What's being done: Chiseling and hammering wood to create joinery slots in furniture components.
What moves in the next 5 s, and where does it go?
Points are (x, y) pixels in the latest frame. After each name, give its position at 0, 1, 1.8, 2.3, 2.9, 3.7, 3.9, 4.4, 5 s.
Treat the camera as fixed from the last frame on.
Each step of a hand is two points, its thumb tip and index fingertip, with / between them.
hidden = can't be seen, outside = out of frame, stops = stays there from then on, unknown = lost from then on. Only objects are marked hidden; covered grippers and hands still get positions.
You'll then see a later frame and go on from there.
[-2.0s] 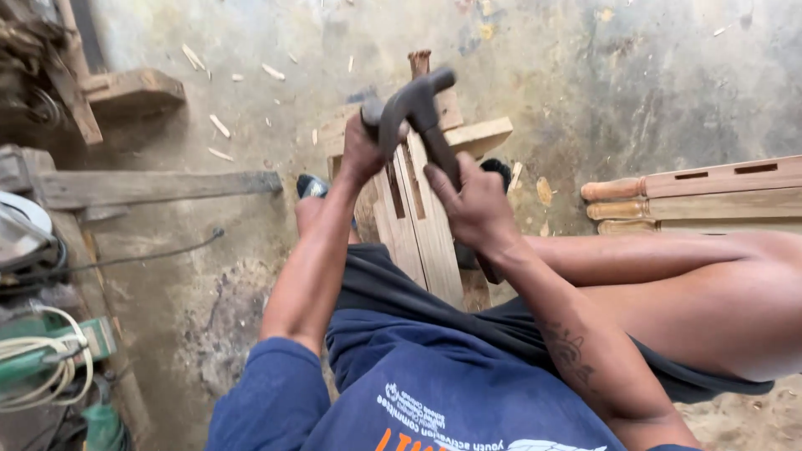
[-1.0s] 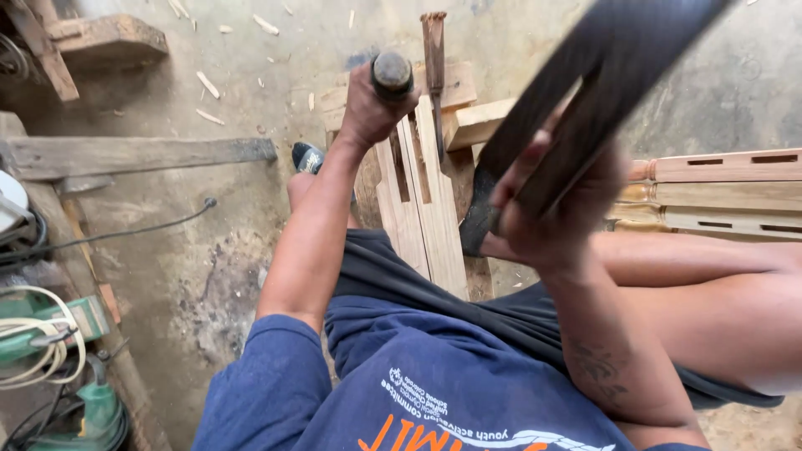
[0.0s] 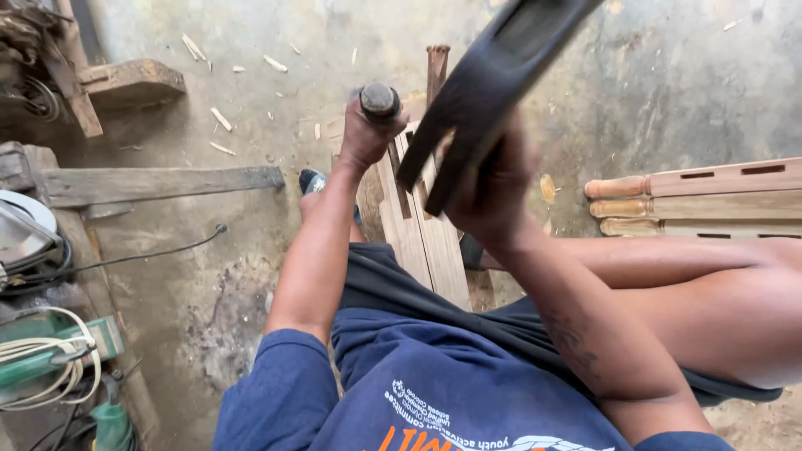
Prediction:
claw hammer: (489, 119) (414, 41) (419, 60) (416, 19) (396, 111) (435, 97) (394, 110) (429, 89) (508, 120)
chisel with black-wrapped handle: (378, 108) (382, 109) (375, 105) (362, 106) (367, 112) (376, 108) (368, 117) (385, 110) (379, 98)
chisel with worn brown wooden handle: (436, 78) (425, 96) (429, 114) (423, 101) (429, 92) stops
left hand: (407, 111)/(403, 102) (408, 109)/(396, 102) (405, 108)/(395, 100) (403, 106)/(387, 95) (395, 111)/(387, 106) (404, 110)/(392, 101) (398, 117)/(381, 95) (401, 115)/(390, 101) (409, 95)/(395, 80)
right hand: (448, 139)/(461, 120) (417, 67)/(422, 54) (425, 71)/(424, 63) (412, 40)/(420, 20) (392, 122)/(416, 124) (425, 134)/(439, 120) (402, 143)/(428, 141) (416, 138)/(435, 136) (493, 150)/(480, 171)

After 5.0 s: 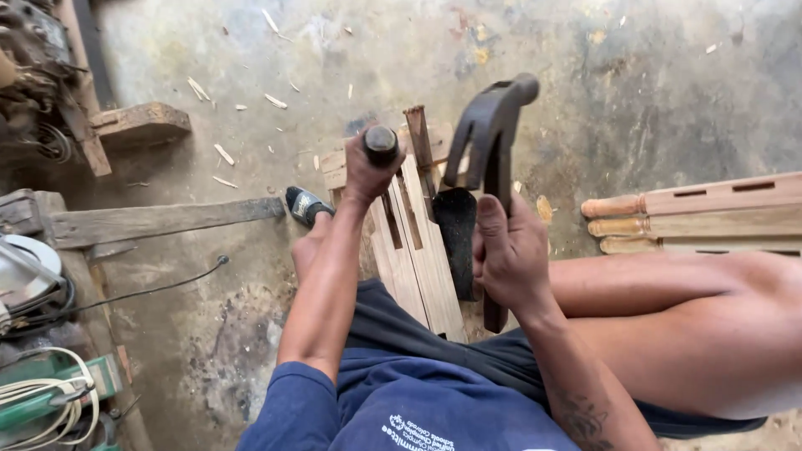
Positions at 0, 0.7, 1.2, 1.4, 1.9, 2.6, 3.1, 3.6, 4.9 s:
claw hammer: (496, 175) (490, 188) (439, 155) (416, 149) (426, 152) (414, 179) (489, 212) (445, 177) (482, 191)
chisel with black-wrapped handle: (380, 149) (385, 145) (375, 143) (367, 150) (379, 157) (376, 165) (385, 160) (390, 161) (395, 187)
left hand: (407, 146)/(393, 133) (409, 142)/(396, 138) (405, 150)/(393, 139) (397, 151)/(387, 142) (393, 160)/(385, 143) (391, 149)/(383, 135) (414, 162)/(401, 156) (414, 169)/(405, 157) (415, 194)/(405, 183)
right hand: (483, 205)/(473, 222) (483, 205)/(475, 226) (435, 190)/(436, 196) (413, 180)/(435, 185) (411, 194)/(427, 181) (411, 198)/(432, 206) (476, 231)/(474, 244) (435, 211)/(448, 212) (464, 225)/(461, 228)

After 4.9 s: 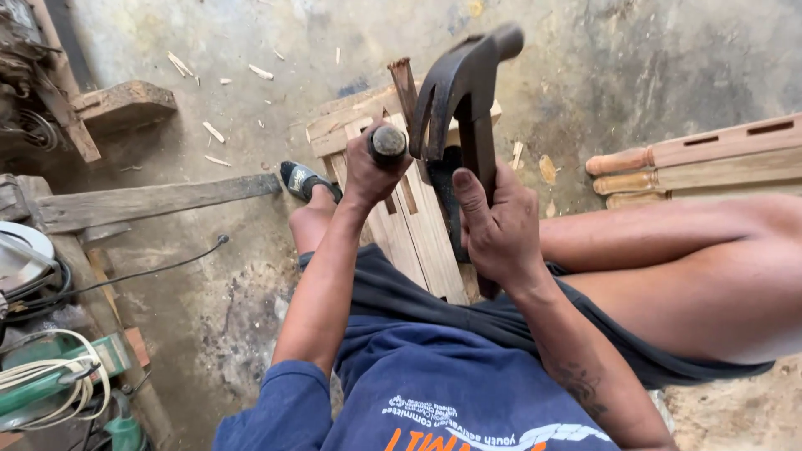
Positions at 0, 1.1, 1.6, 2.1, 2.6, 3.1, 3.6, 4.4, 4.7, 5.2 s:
claw hammer: (475, 138) (395, 178) (428, 161) (459, 176) (417, 187) (475, 204) (435, 208) (419, 212) (463, 214) (475, 213)
chisel with black-wrapped handle: (387, 147) (364, 172) (362, 120) (377, 154) (388, 160) (398, 165) (402, 185) (384, 177) (400, 164) (409, 186)
left hand: (408, 153)/(398, 141) (392, 162)/(381, 140) (389, 137)/(380, 124) (406, 156)/(393, 149) (403, 161)/(393, 148) (422, 167)/(407, 155) (427, 184)/(417, 164) (413, 181)/(401, 170) (417, 163)/(409, 157) (430, 189)/(422, 180)
right hand: (456, 175)/(454, 181) (400, 208)/(430, 203) (423, 205)/(443, 206) (435, 218)/(446, 208) (419, 219)/(443, 210) (459, 230)/(468, 242) (442, 232)/(456, 233) (423, 238)/(446, 227) (449, 246)/(458, 245) (463, 238)/(469, 248)

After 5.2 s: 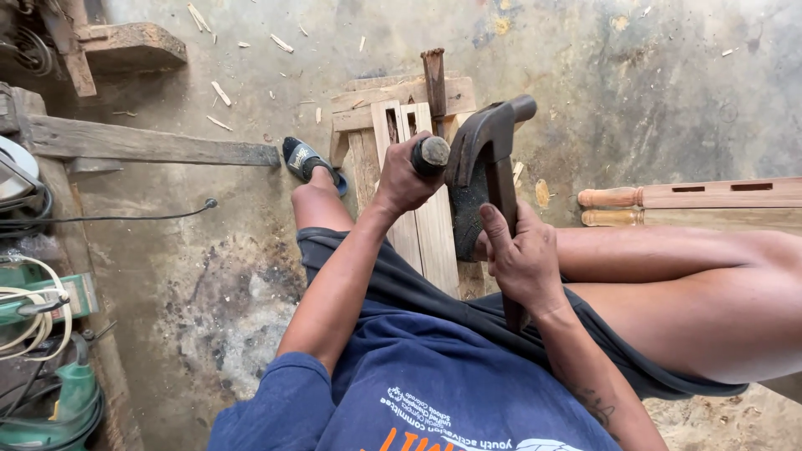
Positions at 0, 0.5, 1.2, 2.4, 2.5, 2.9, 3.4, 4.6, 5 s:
claw hammer: (499, 185) (501, 172) (456, 175) (538, 203) (525, 190) (513, 175) (515, 168) (526, 181) (524, 193)
chisel with black-wrapped handle: (429, 158) (425, 160) (419, 166) (408, 177) (405, 170) (389, 162) (442, 126) (365, 144) (405, 100)
left hand: (448, 164)/(442, 154) (449, 165)/(441, 155) (445, 169)/(436, 149) (438, 178)/(428, 160) (432, 179)/(421, 163) (424, 153)/(412, 141) (465, 127)/(454, 111) (390, 143)/(380, 128) (432, 95)/(421, 84)
right hand: (484, 206)/(484, 220) (486, 203)/(487, 212) (457, 204)/(481, 198) (521, 211)/(510, 228) (517, 203)/(504, 219) (504, 183)/(491, 195) (506, 174)/(496, 193) (520, 187)/(499, 204) (522, 191)/(503, 211)

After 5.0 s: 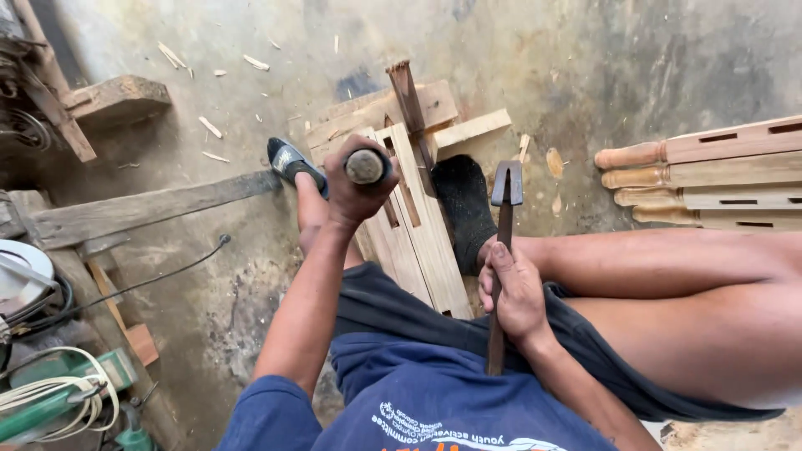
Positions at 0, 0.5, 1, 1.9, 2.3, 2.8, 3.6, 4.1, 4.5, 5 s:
claw hammer: (504, 241) (506, 233) (505, 250) (547, 156) (433, 169) (488, 211) (517, 247) (519, 250) (512, 253) (512, 254)
chisel with black-wrapped handle: (366, 168) (332, 170) (356, 136) (350, 133) (344, 111) (329, 161) (488, 338) (496, 317) stops
left hand: (392, 156)/(378, 149) (355, 175)/(340, 166) (378, 131)/(366, 124) (379, 130)/(368, 124) (374, 113)/(365, 100) (349, 143)/(328, 128) (475, 378)/(491, 321) (373, 166)/(369, 144) (349, 127)/(343, 132) (404, 207)/(380, 164)
right hand: (501, 241)/(486, 259) (503, 247)/(488, 266) (501, 257)/(489, 277) (443, 203)/(453, 186) (424, 195)/(435, 199) (479, 218)/(477, 240) (504, 265)/(490, 266) (496, 262)/(488, 269) (488, 265)/(487, 272) (490, 271)/(492, 278)

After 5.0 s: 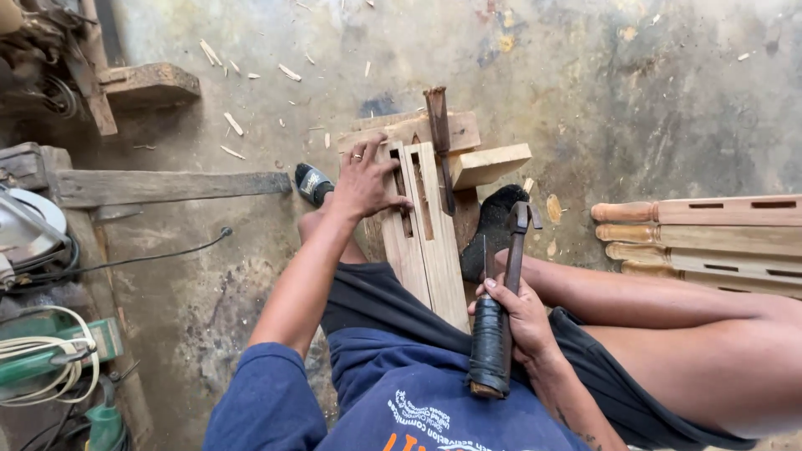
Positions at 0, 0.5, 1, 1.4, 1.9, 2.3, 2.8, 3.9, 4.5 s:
claw hammer: (514, 269) (514, 267) (512, 266) (515, 269) (510, 266) (512, 266) (513, 268) (510, 267) (505, 217)
chisel with black-wrapped handle: (490, 333) (491, 330) (491, 329) (492, 327) (490, 329) (490, 329) (492, 330) (490, 326) (483, 267)
left hand: (414, 213)/(396, 170) (412, 223)/(400, 193) (410, 215)/(402, 206) (366, 179)/(353, 178) (422, 226)/(401, 171) (415, 230)/(399, 187) (372, 185)/(362, 180) (411, 222)/(406, 215) (480, 292)/(472, 266)
right hand: (491, 282)/(491, 290) (492, 278)/(487, 287) (490, 278)/(488, 287) (493, 274)/(490, 281) (489, 277)/(485, 283) (490, 277)/(490, 284) (491, 278)/(486, 284) (490, 276)/(484, 284) (481, 235)/(488, 227)

